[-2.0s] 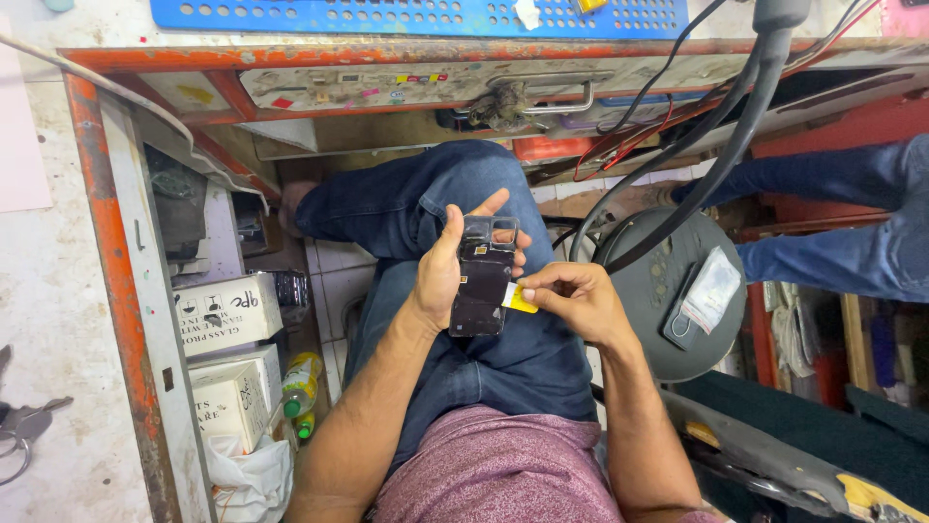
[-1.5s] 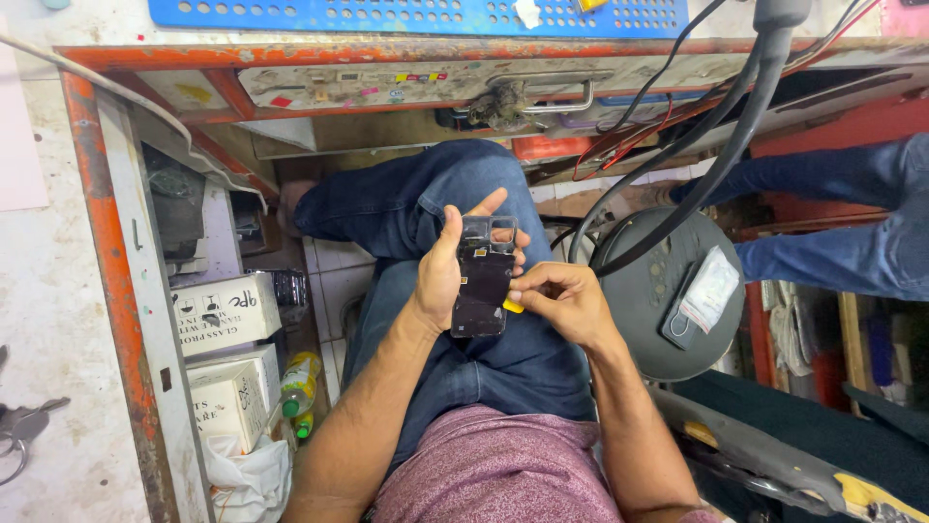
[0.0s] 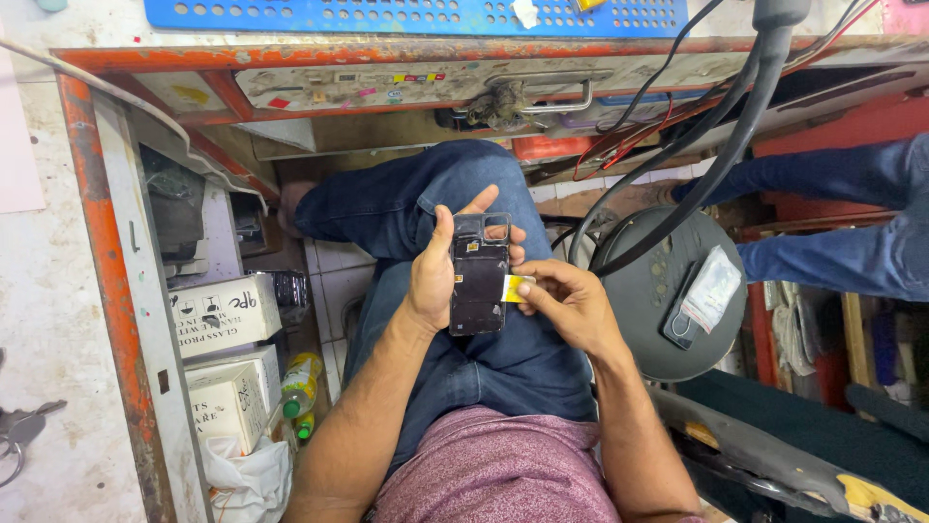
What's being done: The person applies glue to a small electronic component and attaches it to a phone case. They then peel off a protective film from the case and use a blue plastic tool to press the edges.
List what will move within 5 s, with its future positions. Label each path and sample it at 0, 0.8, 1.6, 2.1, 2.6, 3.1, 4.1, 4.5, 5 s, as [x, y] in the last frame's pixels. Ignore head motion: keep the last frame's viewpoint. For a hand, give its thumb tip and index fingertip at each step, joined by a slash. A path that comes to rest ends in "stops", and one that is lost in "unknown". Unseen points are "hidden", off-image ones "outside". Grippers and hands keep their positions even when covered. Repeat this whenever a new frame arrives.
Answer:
clear phone back cover: [480, 273] [476, 273] [476, 275] [477, 273] [480, 274] [479, 274] [483, 273] [478, 268] [431, 248]
black and yellow charging coil sheet: [479, 276] [476, 274] [476, 278] [477, 275] [482, 276] [482, 274] [494, 286] [473, 329] [455, 323]
yellow and white plastic card: [515, 289] [507, 289] [506, 293] [505, 293] [507, 296] [506, 298] [505, 288] [505, 284] [558, 241]
left hand: [436, 209]/[494, 190] [431, 209]/[489, 192] [434, 209]/[492, 194] [436, 209]/[494, 195] [439, 209]/[497, 197] [439, 209]/[498, 194] [444, 209]/[504, 196] [432, 206]/[492, 187] [348, 194]/[416, 151]
right hand: [525, 290]/[517, 273] [516, 289]/[518, 280] [516, 291]/[517, 284] [516, 291]/[517, 284] [516, 295]/[515, 288] [514, 292]/[513, 286] [512, 295]/[509, 289] [528, 291]/[527, 275] [561, 269]/[550, 251]

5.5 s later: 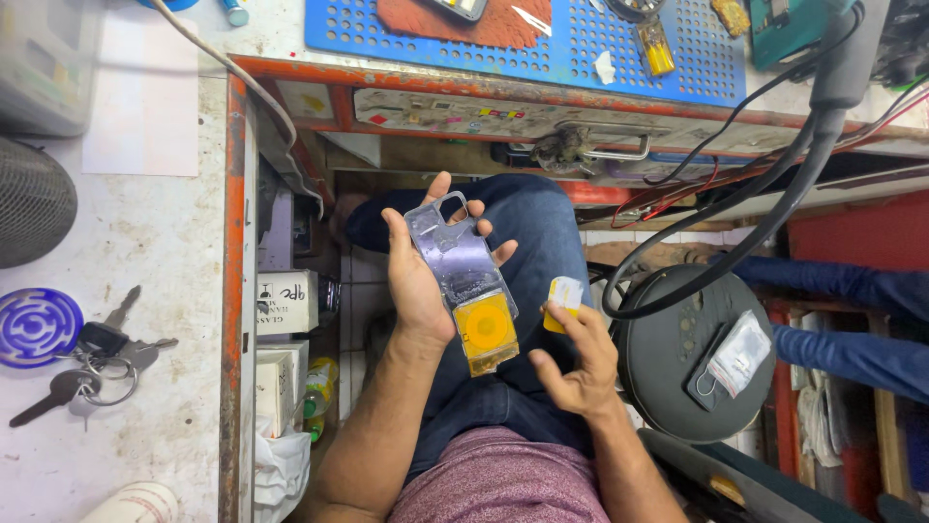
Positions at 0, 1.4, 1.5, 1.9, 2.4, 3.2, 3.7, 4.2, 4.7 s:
clear phone back cover: [459, 261] [423, 267] [425, 269] [448, 280] [460, 286] [463, 290] stops
black and yellow charging coil sheet: [486, 333] [460, 341] [459, 346] [474, 317] [480, 316] [474, 375] [470, 385] [472, 391] [472, 394]
yellow and white plastic card: [562, 304] [157, 437] stops
left hand: [382, 210]/[446, 175] [335, 218]/[399, 173] [336, 219]/[404, 174] [373, 218]/[450, 189] [399, 215]/[477, 202] [400, 218]/[482, 202] [399, 219]/[485, 203] stops
right hand: [542, 348]/[561, 307] [488, 355]/[475, 340] [490, 356]/[473, 346] [489, 328]/[490, 302] [476, 326]/[488, 263] [494, 368]/[485, 366] [484, 379]/[480, 381] [487, 393]/[478, 391] [481, 400]/[475, 399]

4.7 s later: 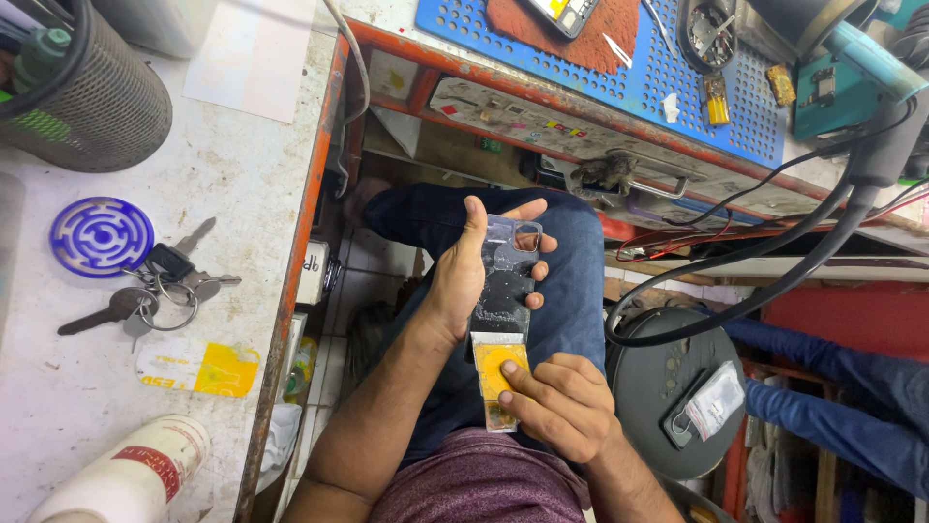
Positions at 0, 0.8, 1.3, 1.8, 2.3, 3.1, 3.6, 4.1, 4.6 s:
clear phone back cover: [505, 282] [505, 282] [504, 284] [505, 300] [522, 295] [525, 308] [524, 307] [525, 306] [501, 283]
black and yellow charging coil sheet: [502, 379] [501, 384] [500, 385] [550, 333] [556, 320] [545, 351] [543, 365] [551, 387] [571, 419]
left hand: [463, 198]/[541, 202] [464, 199]/[543, 203] [463, 200]/[541, 205] [475, 212]/[525, 246] [512, 240]/[555, 255] [533, 249]/[568, 273] [534, 246]/[572, 274] [530, 241]/[575, 269] [493, 219]/[550, 237]
right hand: [508, 387]/[507, 384] [506, 398]/[507, 390] [502, 406]/[504, 394] [537, 339]/[582, 306] [540, 335]/[550, 308] [529, 362]/[529, 340] [531, 371]/[531, 353] [556, 410]/[549, 382] [573, 427]/[573, 409]

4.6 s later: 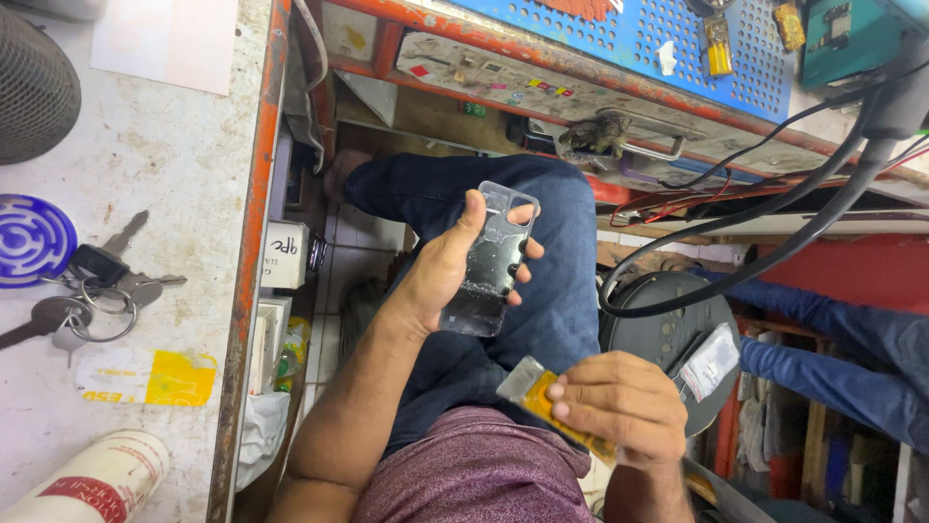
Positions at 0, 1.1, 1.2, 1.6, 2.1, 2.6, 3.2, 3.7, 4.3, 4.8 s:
clear phone back cover: [489, 260] [457, 233] [461, 226] [430, 85] outside outside stops
black and yellow charging coil sheet: [559, 408] [589, 301] [596, 303] [585, 309] [577, 299] [574, 296] [588, 289] outside outside outside
left hand: [469, 196]/[536, 211] [471, 231]/[470, 177] [482, 232]/[473, 167] [469, 85]/outside outside outside [417, 169]/[377, 76] [405, 174]/[368, 114] [424, 176]/[387, 125] [443, 275]/[427, 184]
right hand: [561, 416]/[561, 398] [601, 300]/[601, 291] [604, 302]/[604, 292] [595, 309]/[594, 299] [589, 302]/[589, 292] [590, 300]/[588, 291] [605, 286]/[596, 274] outside [611, 18]/outside [488, 288]/[529, 228]

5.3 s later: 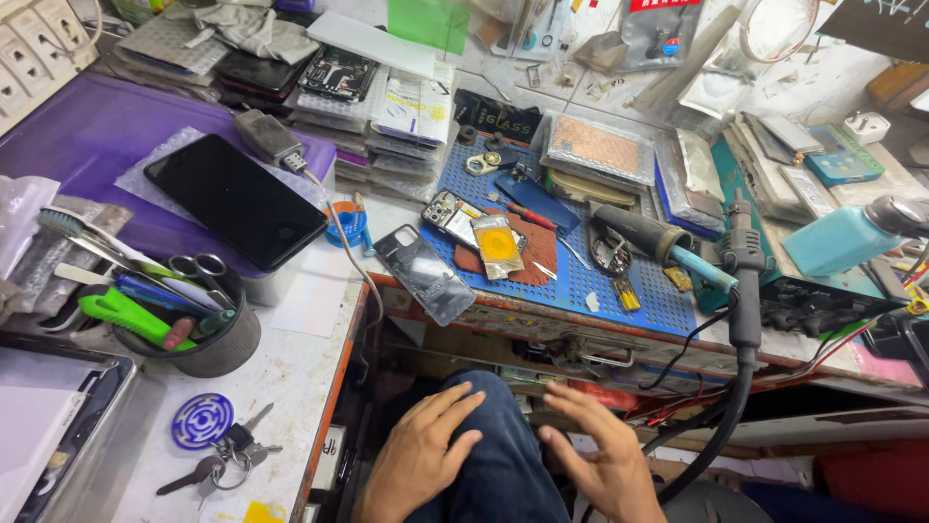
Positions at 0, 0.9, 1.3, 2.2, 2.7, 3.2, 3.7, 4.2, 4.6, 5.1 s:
blue phone back panel: [537, 202] [537, 202] [537, 202] [537, 202] [537, 202] [530, 198] [542, 177] [450, 394] [437, 406] [450, 411]
left hand: [473, 440]/[473, 409] [557, 482]/[564, 473] [555, 468]/[563, 451] [588, 491]/[598, 471] [569, 473]/[579, 468] [562, 469]/[569, 463] [556, 467]/[563, 450] [405, 433]/[452, 363] [382, 407]/[456, 369] [399, 406]/[468, 370]
right hand: [546, 443]/[548, 407] [489, 379]/[486, 338] [480, 469]/[473, 437] [502, 510]/[499, 486] [570, 273]/[575, 254] [524, 209]/[537, 201] [537, 169]/[543, 174] [444, 409]/[451, 386] [496, 464]/[495, 443] [499, 478]/[508, 444]

